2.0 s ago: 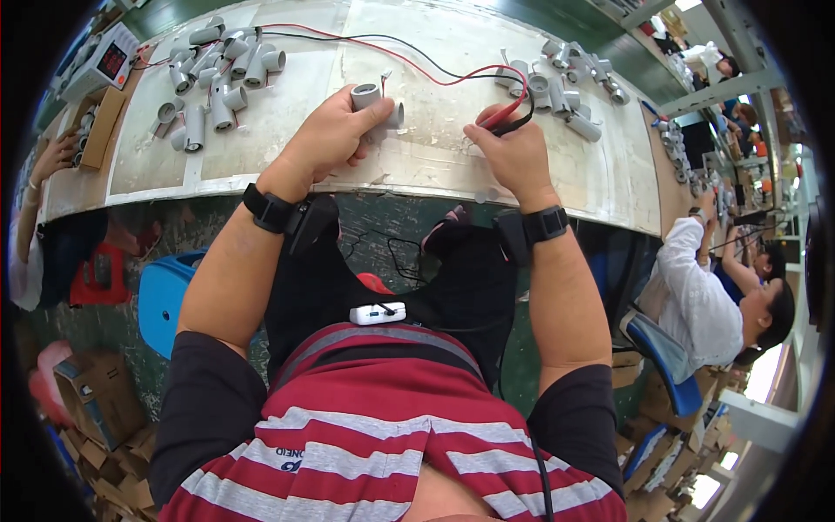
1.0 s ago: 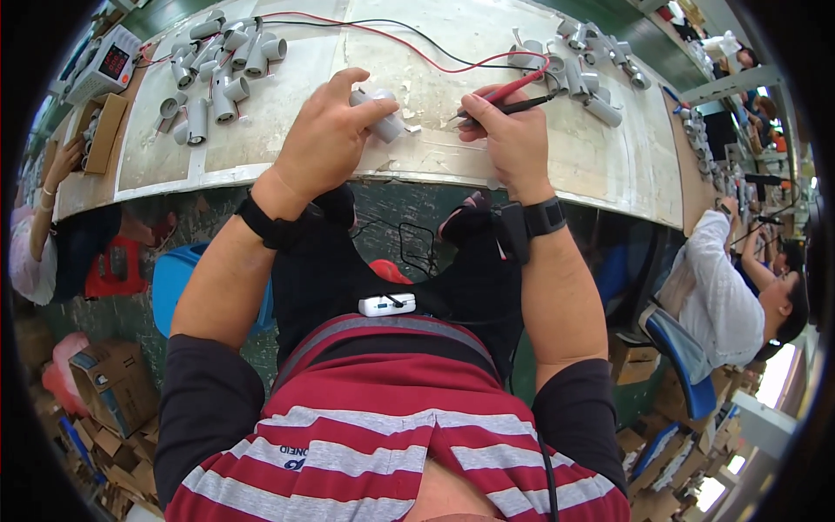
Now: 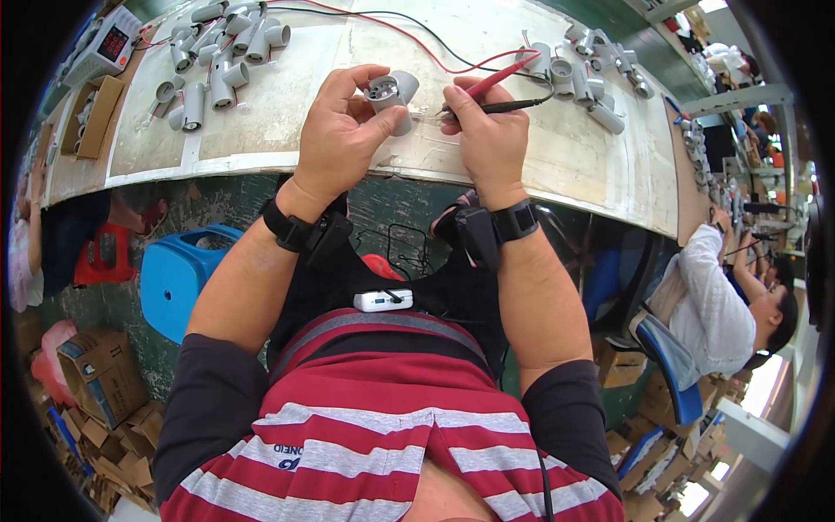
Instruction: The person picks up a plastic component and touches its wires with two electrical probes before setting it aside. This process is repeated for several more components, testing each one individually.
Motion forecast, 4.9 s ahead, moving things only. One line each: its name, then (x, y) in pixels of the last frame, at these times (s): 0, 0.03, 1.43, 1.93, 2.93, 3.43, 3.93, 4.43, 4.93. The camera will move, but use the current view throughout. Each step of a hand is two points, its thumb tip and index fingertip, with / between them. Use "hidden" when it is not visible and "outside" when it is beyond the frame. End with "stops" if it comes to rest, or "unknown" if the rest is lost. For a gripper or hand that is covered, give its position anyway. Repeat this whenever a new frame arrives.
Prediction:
red and black test probes: (485, 97) (483, 97) (467, 87) (471, 92) (457, 95) (459, 92) (505, 95) (484, 103) (476, 98)
grey plastic component with wires: (391, 99) (391, 99) (390, 97) (392, 98) (395, 86) (385, 71) hidden hidden hidden
grey plastic component with wires: (535, 59) (535, 59) (535, 59) (535, 59) (535, 59) (535, 59) (535, 59) (471, 19) outside
left hand: (402, 116)/(388, 75) (402, 115)/(389, 75) (397, 112)/(384, 73) (400, 116)/(389, 75) (407, 108)/(395, 64) (390, 83)/(371, 46) (462, 25)/outside (533, 80)/(553, 55) outside
right hand: (450, 89)/(452, 86) (448, 88)/(450, 84) (426, 93)/(433, 95) (432, 91)/(436, 95) (429, 91)/(433, 99) (430, 89)/(433, 93) (470, 101)/(468, 108) (459, 118)/(464, 124) (450, 114)/(453, 118)

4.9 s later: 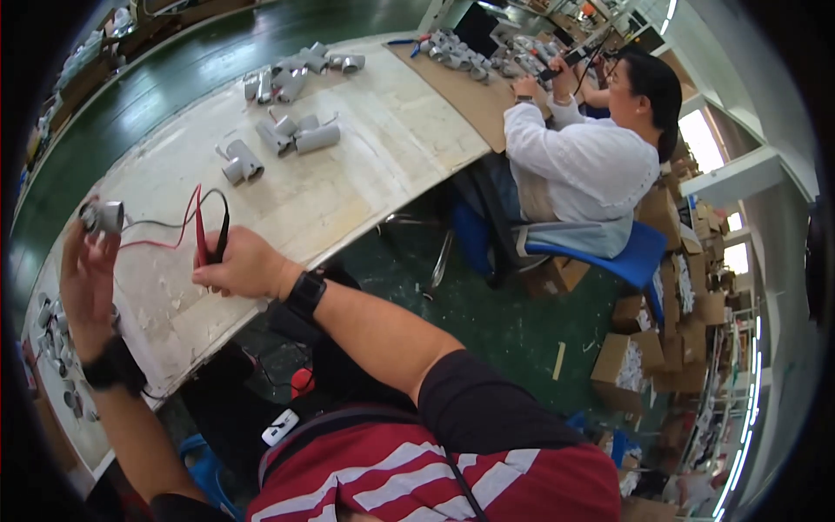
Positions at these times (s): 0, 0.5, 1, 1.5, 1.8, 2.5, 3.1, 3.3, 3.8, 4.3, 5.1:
red and black test probes: (210, 245) (222, 230) (220, 232) (219, 229) (243, 205) (206, 236) (206, 233) (207, 235) (208, 235) (207, 235) (231, 214)
grey plastic component with wires: (103, 217) (156, 282) (167, 291) (141, 304) (155, 286) (156, 293) (157, 291) (156, 291) (157, 289) (156, 291) (121, 349)
left hand: (80, 224)/(98, 199) (132, 300)/(146, 277) (171, 299)/(165, 275) (145, 317)/(140, 287) (166, 300)/(149, 278) (173, 295)/(153, 275) (176, 294)/(155, 272) (177, 293)/(156, 271) (180, 293)/(157, 270) (180, 293)/(155, 270) (131, 347)/(117, 334)
right hand: (203, 277)/(209, 276) (202, 261)/(207, 259) (200, 262)/(205, 258) (199, 255)/(204, 254) (214, 237)/(220, 235) (183, 263)/(187, 257) (183, 263)/(190, 254) (182, 264)/(190, 256) (183, 265)/(191, 257) (182, 265)/(191, 257) (210, 225)/(213, 226)

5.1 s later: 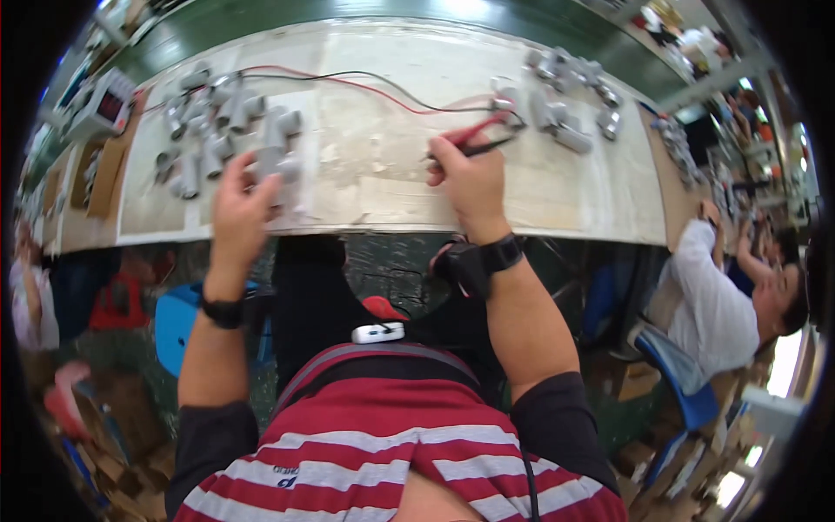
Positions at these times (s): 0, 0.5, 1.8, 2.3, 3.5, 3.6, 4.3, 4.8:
red and black test probes: (470, 141) (460, 122) (469, 137) (460, 141) (426, 132) stops
grey plastic component with wires: (274, 167) (251, 155) hidden hidden (247, 167) stops
grey plastic component with wires: (508, 104) (508, 104) (373, 165) (340, 156) (360, 182) stops
left hand: (280, 173)/(268, 153) (233, 152)/(232, 133) (350, 187)/(380, 148) (348, 169)/(341, 131) (365, 185)/(358, 165) (365, 185)/(358, 165) (365, 194)/(361, 167) unknown
right hand: (446, 135)/(445, 138) (447, 136)/(456, 134) (459, 157)/(466, 158) (448, 154)/(453, 157) (393, 133)/(394, 132) stops

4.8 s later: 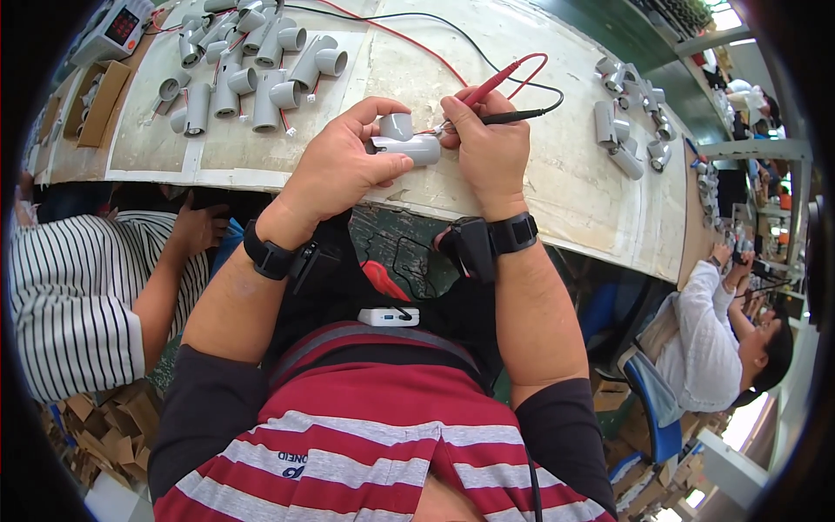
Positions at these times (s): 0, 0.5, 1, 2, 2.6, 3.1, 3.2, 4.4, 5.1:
red and black test probes: (489, 104) (486, 103) (482, 101) hidden (513, 107) (502, 115) (496, 118) stops
grey plastic component with wires: (407, 142) (408, 140) (385, 109) (340, 82) stops
grey plastic component with wires: (609, 124) (609, 124) (609, 124) hidden (652, 118) (420, 142) (422, 149) hidden (437, 145)

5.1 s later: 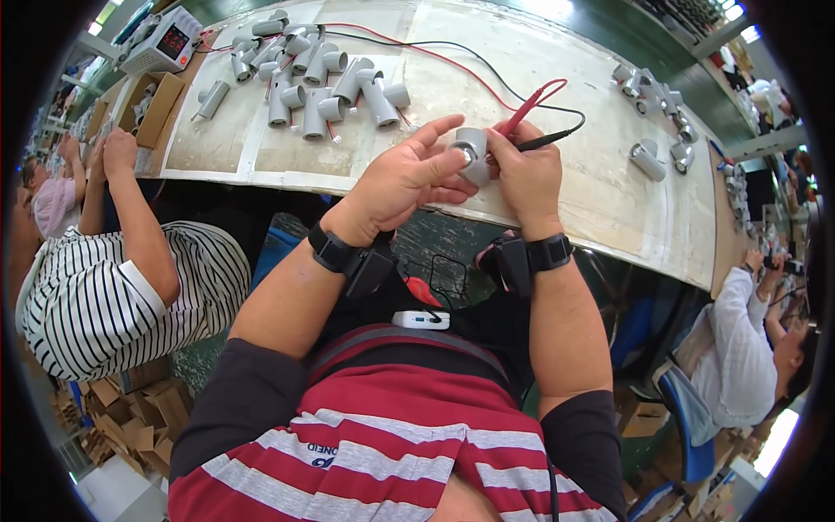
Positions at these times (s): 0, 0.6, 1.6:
red and black test probes: (522, 132) (527, 135) (547, 94)
grey plastic component with wires: (471, 154) (455, 118) (416, 73)
left hand: (458, 153)/(469, 133) (460, 132)/(435, 102) (637, 159)/(640, 158)
right hand: (489, 132)/(490, 135) (495, 130)/(495, 135) (510, 154)/(521, 118)

